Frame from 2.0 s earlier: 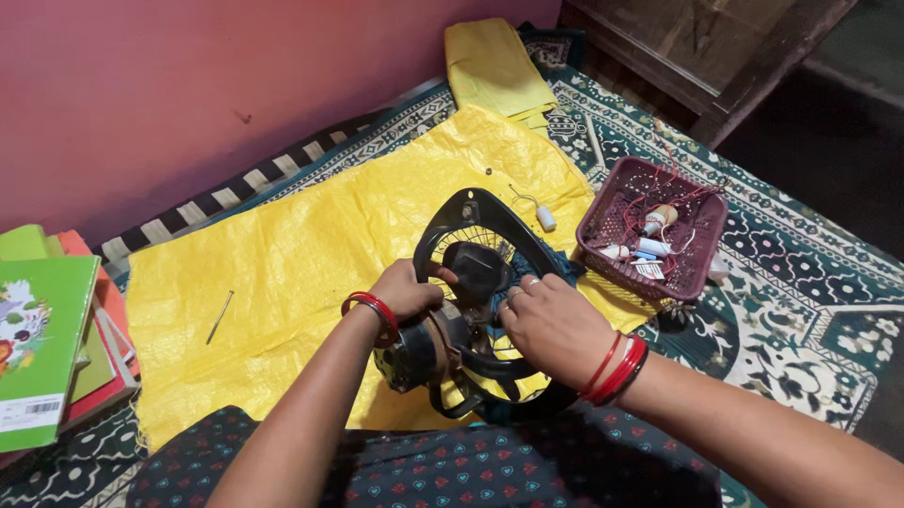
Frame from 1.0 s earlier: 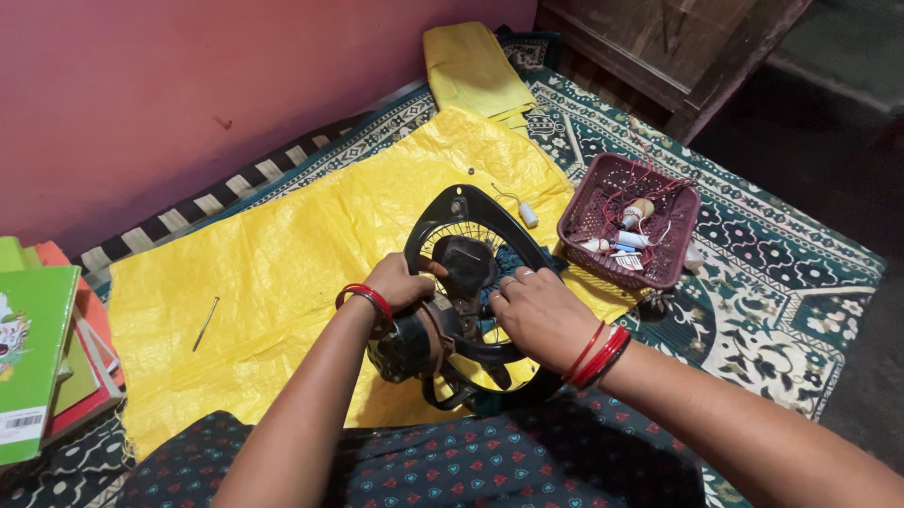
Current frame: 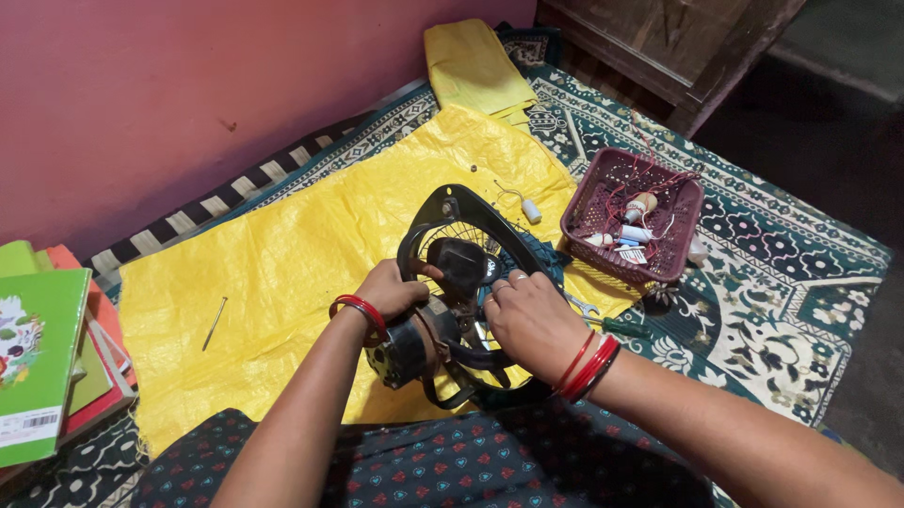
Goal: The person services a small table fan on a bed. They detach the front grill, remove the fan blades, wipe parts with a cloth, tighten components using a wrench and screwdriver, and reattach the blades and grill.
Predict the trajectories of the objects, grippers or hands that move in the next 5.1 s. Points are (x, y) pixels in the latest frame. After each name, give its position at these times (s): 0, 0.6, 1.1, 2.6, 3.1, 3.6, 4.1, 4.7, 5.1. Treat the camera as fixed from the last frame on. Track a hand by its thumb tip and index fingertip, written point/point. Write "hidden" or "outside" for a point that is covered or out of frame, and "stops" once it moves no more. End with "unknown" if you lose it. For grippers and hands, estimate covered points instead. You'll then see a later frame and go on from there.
right hand: (499, 319)/(498, 311) (481, 312)/(495, 308) (488, 310)/(494, 290) (493, 298)/(488, 296) (491, 300)/(467, 283) (472, 304)/(472, 284) (477, 295)/(480, 293) (486, 294)/(485, 292) (478, 296)/(459, 288)

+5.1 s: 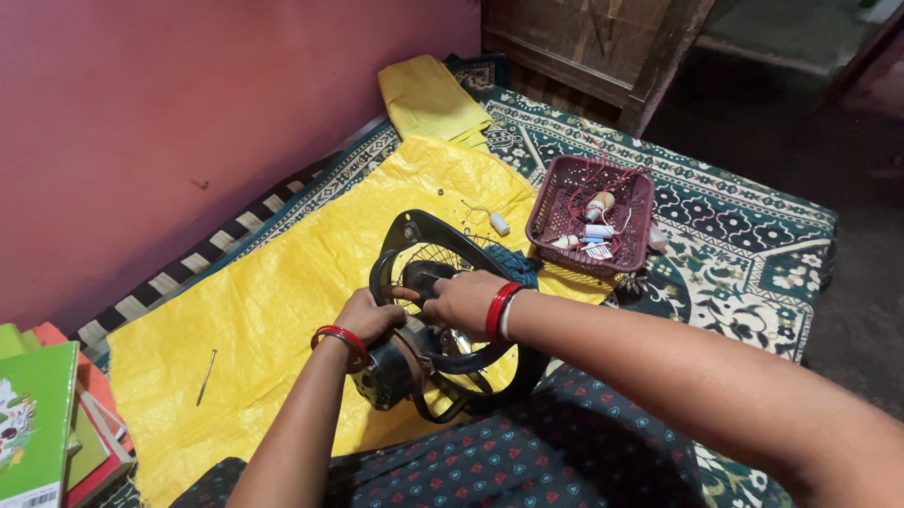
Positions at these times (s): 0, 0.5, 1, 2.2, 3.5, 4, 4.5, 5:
right hand: (453, 321)/(434, 316) (462, 324)/(467, 320) (467, 327)/(441, 315) (462, 323)/(464, 321) (446, 339)/(438, 308) (451, 323)/(451, 323) (447, 321)/(446, 308) (450, 322)/(450, 309)

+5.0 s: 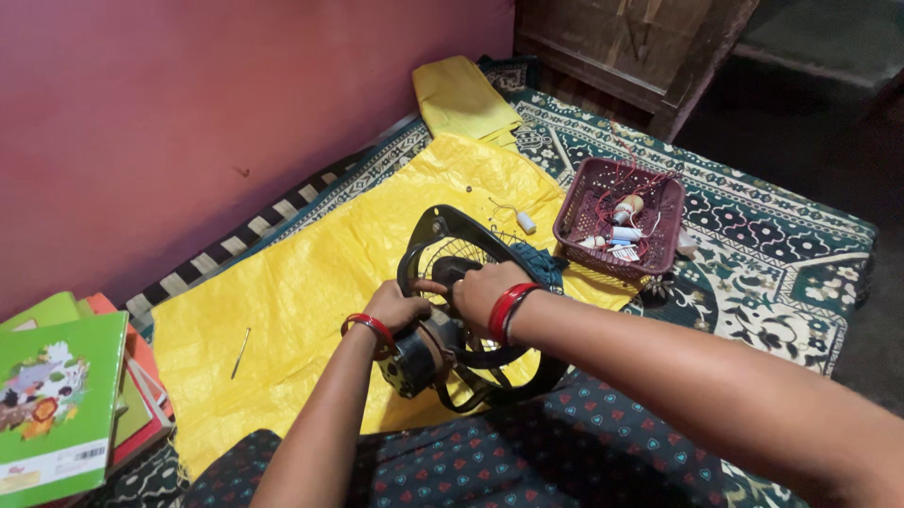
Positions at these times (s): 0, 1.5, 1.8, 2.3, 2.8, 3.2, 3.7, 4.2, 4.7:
right hand: (474, 316)/(474, 304) (488, 314)/(489, 314) (488, 316)/(489, 314) (483, 319)/(487, 317) (476, 317)/(484, 307) (480, 320)/(491, 296) (484, 312)/(489, 311) (480, 320)/(482, 314) (484, 317)/(481, 318)

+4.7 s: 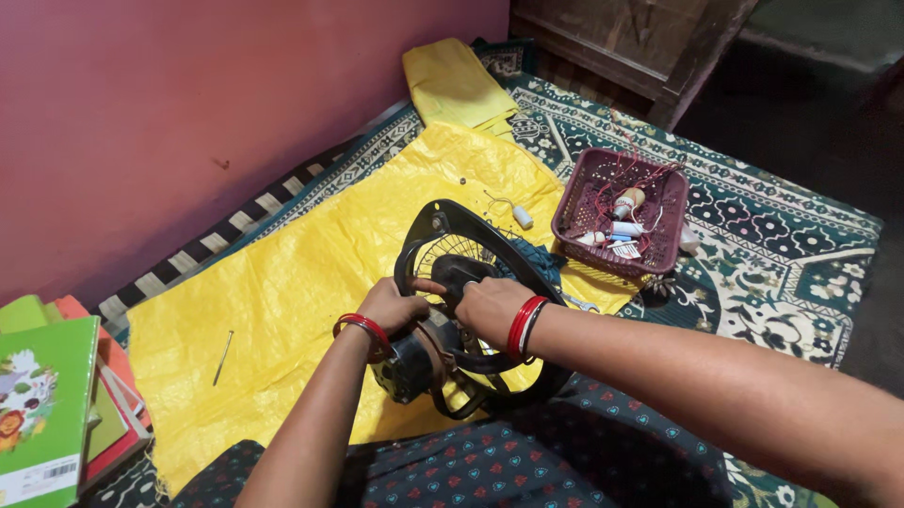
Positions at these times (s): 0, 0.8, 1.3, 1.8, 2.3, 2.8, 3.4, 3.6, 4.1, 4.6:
black fan with frame, motor and blades: (458, 309) (458, 311) (459, 310) (458, 310) (448, 316) (393, 375) (380, 385) (376, 381) stops
black-handled screwdriver: hidden hidden hidden hidden (498, 249) (538, 283) (530, 310) stops
left hand: (425, 308)/(440, 296) (425, 306)/(440, 294) (424, 309)/(440, 293) (425, 307)/(440, 294) (410, 315)/(419, 303) (344, 329)/(349, 328) (310, 337)/(324, 334) (270, 333)/(264, 317) (322, 323)/(280, 293) (282, 330)/(269, 314)
right hand: (479, 321)/(477, 321) (463, 325)/(471, 304) (496, 325)/(488, 315) (482, 322)/(486, 313) (487, 258)/(500, 233) (530, 293)/(547, 281) (480, 336)/(448, 321) (437, 400)/(389, 421) (434, 410)/(401, 431) (430, 423)/(412, 443)

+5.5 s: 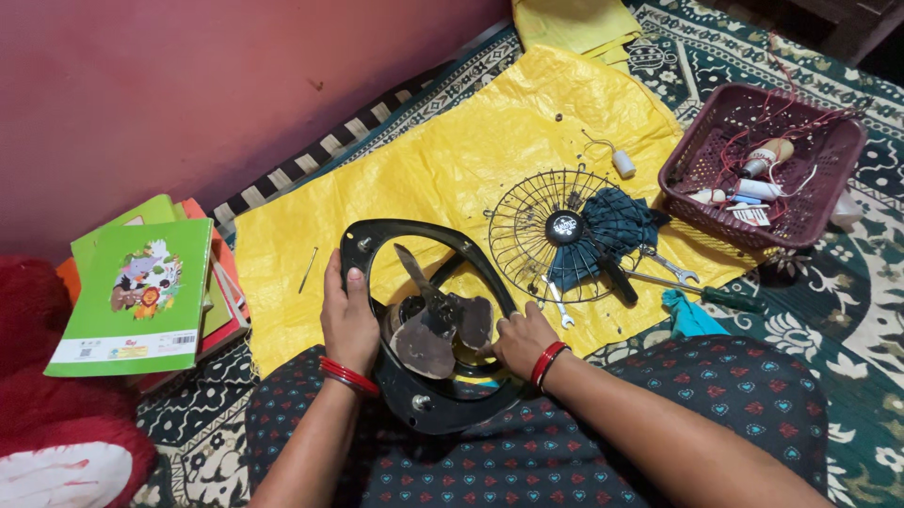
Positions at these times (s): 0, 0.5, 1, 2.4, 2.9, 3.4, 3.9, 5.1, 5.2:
black fan with frame, motor and blades: (438, 323) (436, 324) (435, 325) (440, 316) (436, 317) (435, 318) (411, 321) (428, 322) (431, 321)
left hand: (355, 271)/(338, 249) (357, 271)/(338, 249) (358, 270)/(343, 247) (367, 259)/(347, 241) (368, 260)/(347, 242) (366, 263)/(344, 242) (309, 279)/(300, 257) (343, 259)/(339, 239) (346, 258)/(342, 238)
right hand: (495, 348)/(493, 352) (498, 328)/(483, 333) (408, 255)/(416, 267) (495, 374)/(496, 374) (430, 343)/(413, 325) (464, 377)/(434, 374) (504, 304)/(495, 293) (393, 251)/(389, 252) (386, 268)/(382, 264)

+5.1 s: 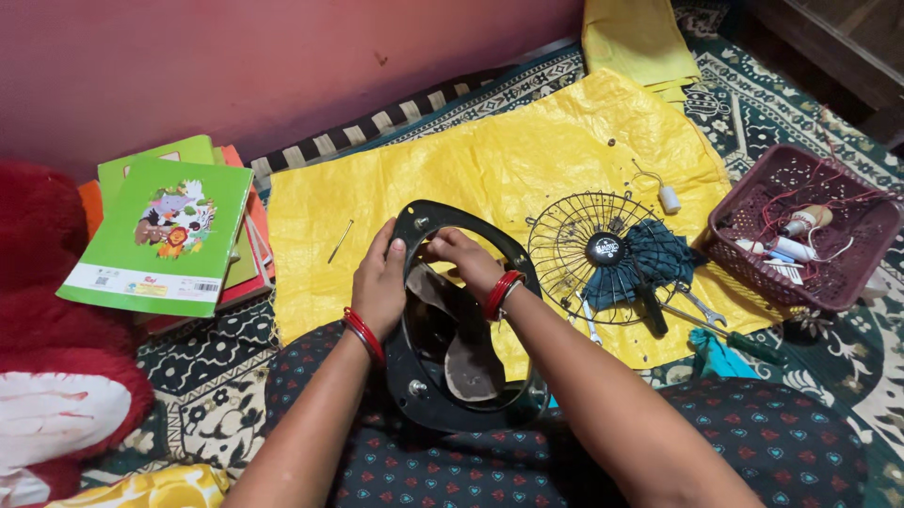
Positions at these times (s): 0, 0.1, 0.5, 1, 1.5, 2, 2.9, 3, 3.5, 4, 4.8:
black fan with frame, motor and blades: (463, 317) (466, 317) (460, 312) (454, 316) (456, 319) (436, 312) (465, 286) (468, 282) (461, 279) (464, 280) (471, 278)
left hand: (399, 240)/(394, 220) (402, 240)/(396, 219) (391, 238)/(387, 218) (375, 252)/(370, 228) (385, 251)/(380, 228) (350, 240)/(353, 221) (368, 228)/(366, 214) (380, 234)/(360, 213) (389, 255)/(352, 224) (403, 283)/(380, 236) (501, 316)/(475, 266)
right hand: (439, 241)/(430, 242) (429, 257)/(422, 252) (455, 380)/(437, 358) (480, 314)/(478, 317) (487, 271)/(483, 263) (554, 303)/(553, 299) (568, 278)/(555, 272) (568, 278)/(558, 271) (687, 243)/(681, 234) (653, 275)/(650, 271) (646, 285)/(649, 276)

